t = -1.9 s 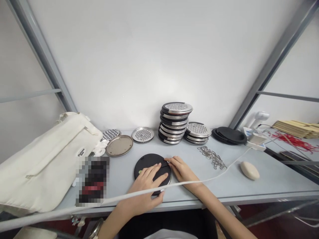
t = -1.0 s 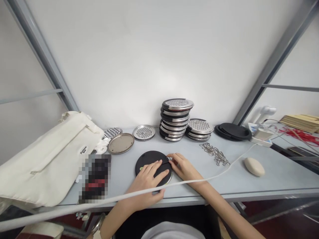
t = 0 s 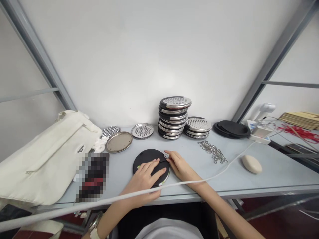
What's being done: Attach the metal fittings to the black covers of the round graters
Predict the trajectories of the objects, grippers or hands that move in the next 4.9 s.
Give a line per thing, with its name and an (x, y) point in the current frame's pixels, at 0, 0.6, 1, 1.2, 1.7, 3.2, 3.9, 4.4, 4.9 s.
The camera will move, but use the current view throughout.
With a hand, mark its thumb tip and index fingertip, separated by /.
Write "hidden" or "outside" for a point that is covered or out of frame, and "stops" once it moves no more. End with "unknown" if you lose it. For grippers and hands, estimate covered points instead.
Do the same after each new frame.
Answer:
right hand: (169, 159)/(164, 154) (170, 158)/(169, 161) (170, 157)/(168, 160) (169, 158)/(168, 161) (170, 161)/(166, 160) (170, 164)/(167, 163) (170, 164)/(165, 161) stops

